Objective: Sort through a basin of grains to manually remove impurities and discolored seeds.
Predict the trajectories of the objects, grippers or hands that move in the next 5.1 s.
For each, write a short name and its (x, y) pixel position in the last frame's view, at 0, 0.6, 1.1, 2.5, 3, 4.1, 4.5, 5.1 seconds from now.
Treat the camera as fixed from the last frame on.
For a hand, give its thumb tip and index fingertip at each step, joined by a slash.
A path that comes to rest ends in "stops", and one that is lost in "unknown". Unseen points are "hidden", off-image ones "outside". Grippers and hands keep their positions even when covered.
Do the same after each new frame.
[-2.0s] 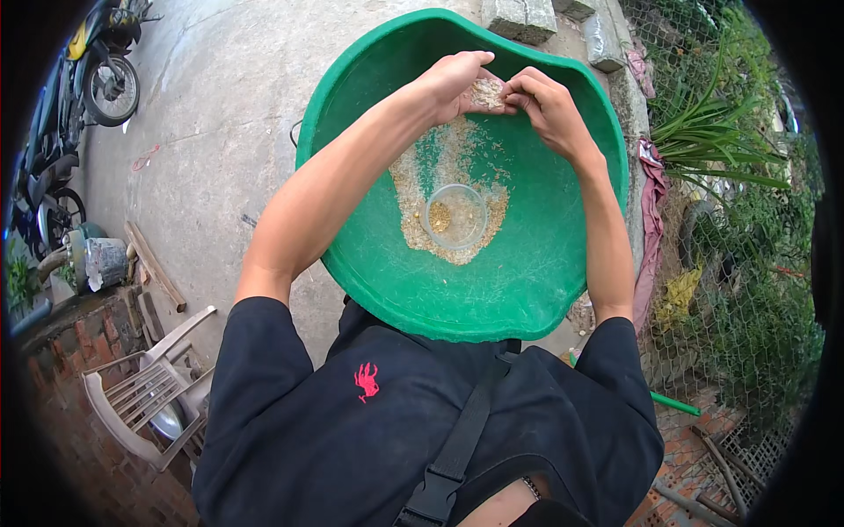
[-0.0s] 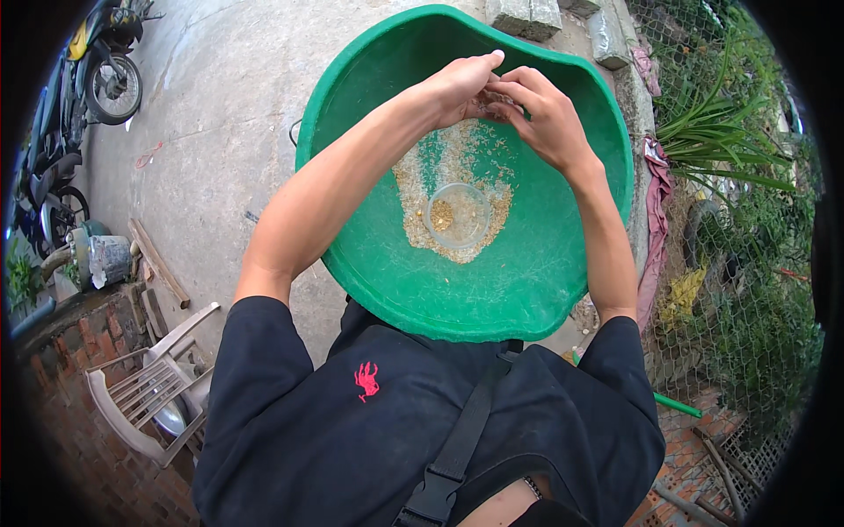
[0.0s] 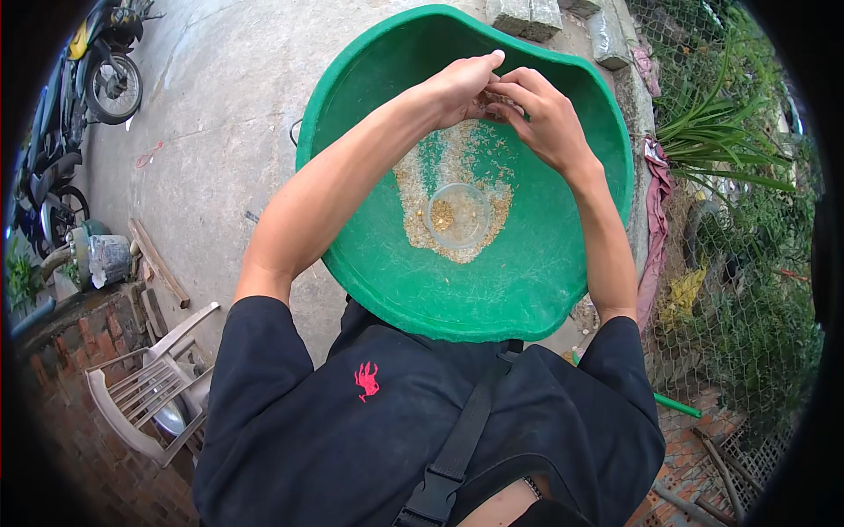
left hand: (498, 52)/(515, 92) (508, 62)/(519, 94) (497, 47)/(513, 83) (487, 40)/(509, 77) stops
right hand: (497, 106)/(492, 87) (495, 104)/(494, 95) (505, 82)/(499, 76) (473, 157)/(471, 163) (458, 205)/(452, 200) (503, 94)/(499, 83) (509, 85)/(506, 81) (532, 70)/(520, 69)

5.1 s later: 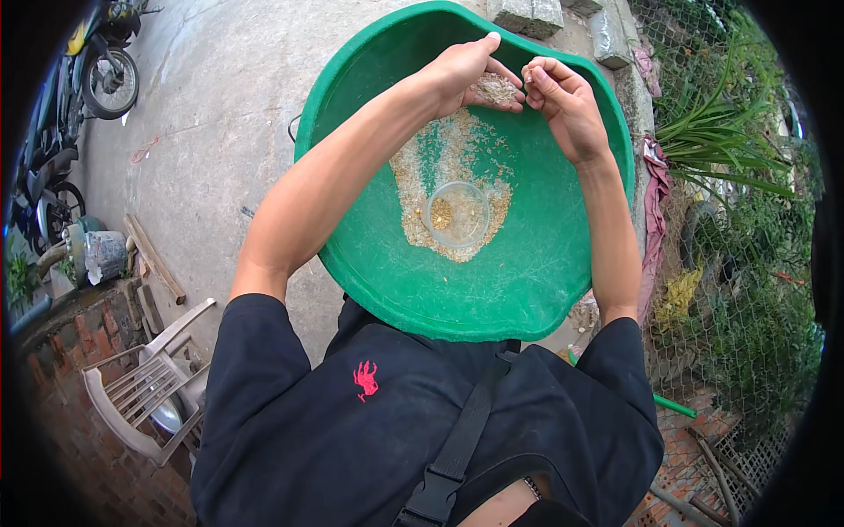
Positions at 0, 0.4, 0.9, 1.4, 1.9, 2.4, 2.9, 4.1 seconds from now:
right hand: (537, 70)/(525, 68) (512, 120)/(505, 121) (486, 216)/(472, 210) (490, 145)/(487, 136) (521, 96)/(513, 84) (511, 102)/(508, 91) (511, 95)/(510, 90) (495, 207)/(476, 202)

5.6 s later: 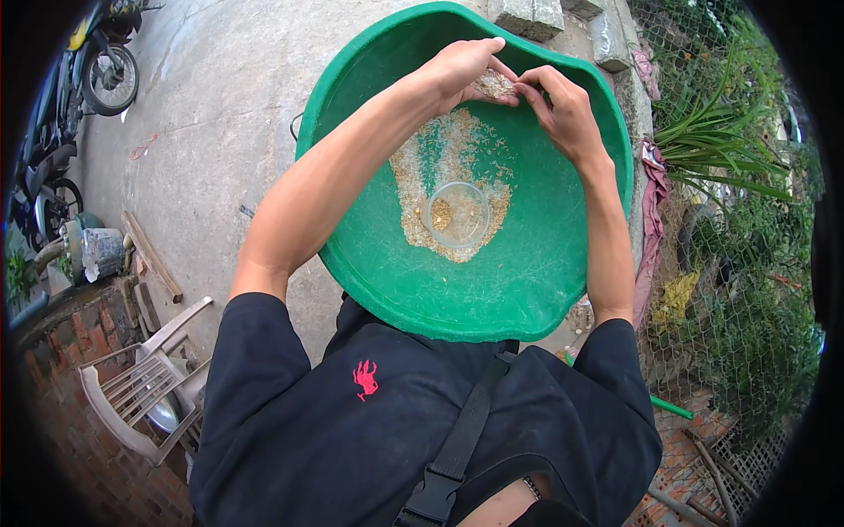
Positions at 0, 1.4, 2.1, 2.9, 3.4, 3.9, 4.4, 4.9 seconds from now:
right hand: (521, 89)/(523, 82) (544, 89)/(532, 90) (458, 225)/(455, 220) (483, 140)/(482, 128) (497, 108)/(497, 97) (505, 91)/(500, 83) (530, 80)/(517, 74) (516, 103)/(508, 97)

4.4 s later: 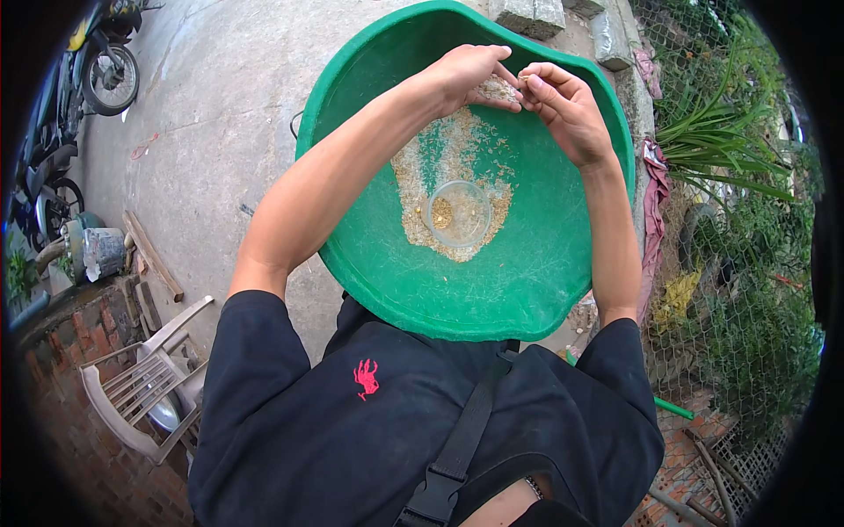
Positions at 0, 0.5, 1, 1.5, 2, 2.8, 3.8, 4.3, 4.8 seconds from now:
right hand: (532, 79)/(519, 73) (517, 102)/(510, 96) (492, 111)/(491, 93) (504, 91)/(506, 82) (506, 86)/(512, 84) (495, 121)/(490, 113) (508, 86)/(509, 88) (544, 69)/(531, 76) (545, 71)/(527, 76)

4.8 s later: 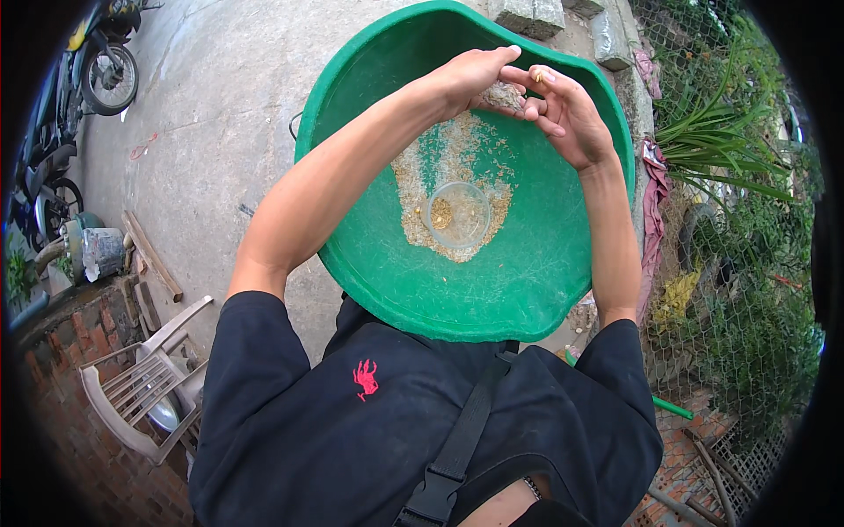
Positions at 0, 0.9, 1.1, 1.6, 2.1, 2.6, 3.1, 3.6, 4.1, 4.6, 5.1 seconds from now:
right hand: (544, 71)/(526, 75) (500, 183)/(495, 184) (498, 185)/(490, 184) (472, 199)/(467, 193) (524, 90)/(517, 75) (511, 94)/(506, 85) (521, 85)/(515, 81) (524, 81)/(514, 77) (524, 82)/(522, 72) (487, 196)/(494, 186) (519, 93)/(520, 84)

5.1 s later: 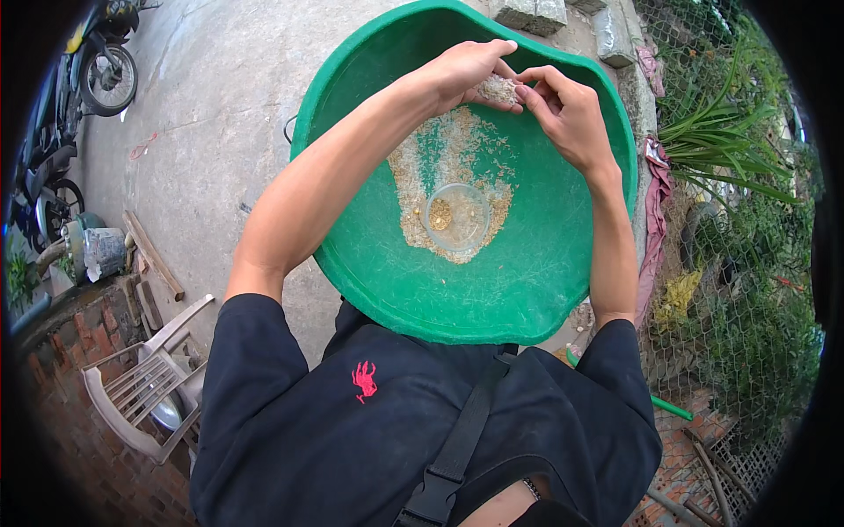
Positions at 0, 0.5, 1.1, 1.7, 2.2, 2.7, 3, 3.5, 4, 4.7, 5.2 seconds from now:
right hand: (520, 94)/(521, 85) (516, 96)/(518, 88) (519, 90)/(521, 88) (473, 197)/(464, 196) (504, 128)/(511, 121) (509, 104)/(514, 95) (510, 100)/(516, 96) (494, 179)/(494, 174) (515, 94)/(510, 79) (524, 98)/(525, 93) (495, 125)/(493, 113)

